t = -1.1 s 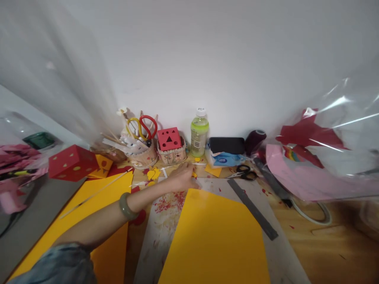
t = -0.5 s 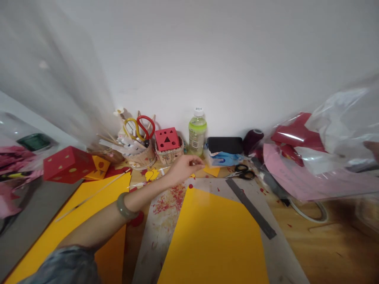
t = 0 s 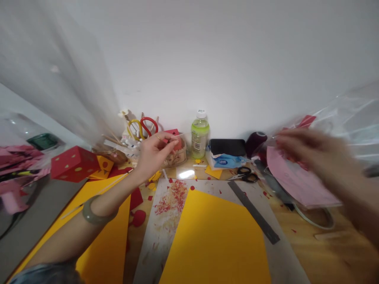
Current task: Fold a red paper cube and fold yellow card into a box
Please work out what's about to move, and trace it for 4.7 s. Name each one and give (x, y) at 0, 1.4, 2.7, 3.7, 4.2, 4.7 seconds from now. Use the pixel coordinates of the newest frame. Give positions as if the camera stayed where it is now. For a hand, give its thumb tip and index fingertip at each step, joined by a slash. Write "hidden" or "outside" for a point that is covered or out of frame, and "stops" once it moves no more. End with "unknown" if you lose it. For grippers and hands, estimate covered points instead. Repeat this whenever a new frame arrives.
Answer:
red paper cube with cut-out holes: (173, 134) (167, 134) (318, 151) outside hidden outside
clear plastic bag with red scraps: (338, 122) (338, 122) (338, 122) outside outside outside
small white paper strip: (178, 136) (165, 176) (165, 176) (165, 176) hidden hidden
left hand: (177, 141)/(176, 141) (154, 151)/(168, 142) (271, 181)/(292, 156) (378, 89)/outside (361, 158)/(341, 166) outside/(374, 154)
right hand: (273, 138)/(269, 135) (193, 154)/(188, 147) (331, 144)/(317, 139) outside outside outside

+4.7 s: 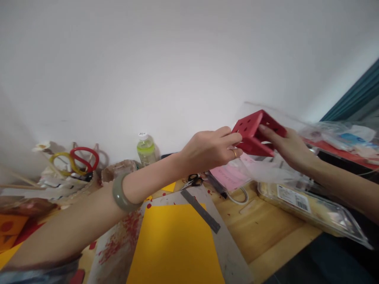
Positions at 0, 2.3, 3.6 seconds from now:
red paper cube with cut-out holes: (256, 133) (223, 149) (223, 149)
clear plastic bag with red scraps: (272, 150) hidden (227, 133)
yellow card sheet: (176, 246) (174, 261) (165, 241)
metal ruler: (200, 211) (200, 211) (200, 195)
left hand: (240, 146)/(228, 150) (162, 197)/(168, 192) (139, 182)/(143, 181)

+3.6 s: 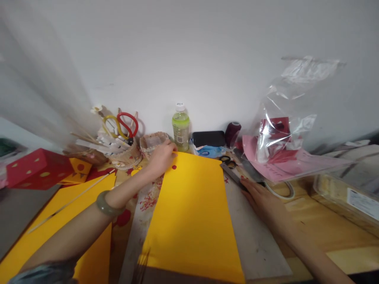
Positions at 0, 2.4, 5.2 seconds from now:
yellow card sheet: (192, 211) (215, 269) (211, 224)
metal ruler: (236, 179) (243, 184) (243, 184)
left hand: (172, 155)/(176, 155) outside (176, 237)/(177, 225)

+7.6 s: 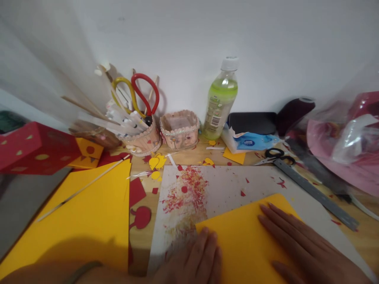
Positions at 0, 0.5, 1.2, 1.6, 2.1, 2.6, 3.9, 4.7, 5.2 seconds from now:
yellow card sheet: (249, 242) (254, 243) (255, 247) (253, 248) (252, 248) (252, 244) (253, 261) (255, 274) (265, 274)
left hand: (215, 259)/(217, 250) (214, 265)/(217, 251) (210, 263)/(215, 252) (210, 265)/(215, 251) (212, 264)/(215, 250) (221, 274)/(218, 249) (229, 283)/(241, 267) outside outside
right hand: (275, 257)/(263, 219) (275, 259)/(263, 219) (275, 261)/(261, 218) (275, 260)/(260, 218) (274, 258)/(260, 217) (272, 257)/(262, 217) (267, 257)/(255, 217) (277, 254)/(275, 207) (352, 246)/(329, 239)

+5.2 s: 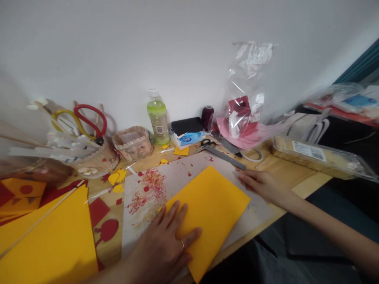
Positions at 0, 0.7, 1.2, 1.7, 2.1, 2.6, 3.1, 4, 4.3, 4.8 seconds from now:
yellow card sheet: (205, 213) (197, 206) (211, 208) (177, 191) (179, 193) (177, 204) (177, 205) hidden hidden (178, 205)
metal ruler: (226, 158) (226, 158) (226, 158) (226, 158) (226, 158) (225, 154) (223, 157) (221, 165) (222, 163) (223, 162)
left hand: (186, 248)/(202, 228) (193, 249)/(197, 225) (199, 249)/(207, 232) (193, 186)/(196, 174) (194, 181)/(197, 171) (196, 191)/(198, 170) (195, 187)/(195, 167) unknown
right hand: (237, 175)/(235, 179) (208, 163)/(212, 165) (227, 172)/(225, 179) (176, 149)/(174, 144) (224, 140)/(219, 142) (219, 155)/(217, 150) unknown

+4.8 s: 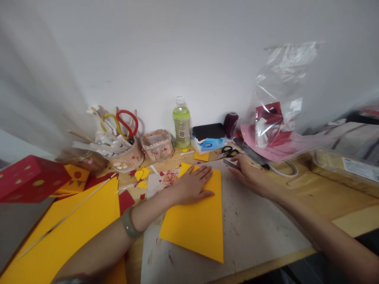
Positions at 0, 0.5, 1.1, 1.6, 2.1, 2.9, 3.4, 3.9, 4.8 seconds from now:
metal ruler: (247, 174) (239, 180) (240, 205) (243, 235) (242, 246) (255, 264) (238, 191) (242, 168) (249, 238)
left hand: (214, 193)/(213, 173) (209, 184)/(212, 174) (208, 185)/(211, 173) (208, 186)/(211, 173) (207, 186)/(211, 173) (207, 186)/(211, 173) (208, 186)/(208, 169) (208, 186)/(209, 171) (205, 183)/(207, 169)
right hand: (230, 168)/(230, 164) (226, 179)/(218, 178) (229, 209)/(218, 204) (235, 248)/(215, 238) (239, 254)/(217, 247) (251, 282)/(224, 270) (224, 184)/(220, 184) (228, 165)/(224, 165) (242, 243)/(223, 236)

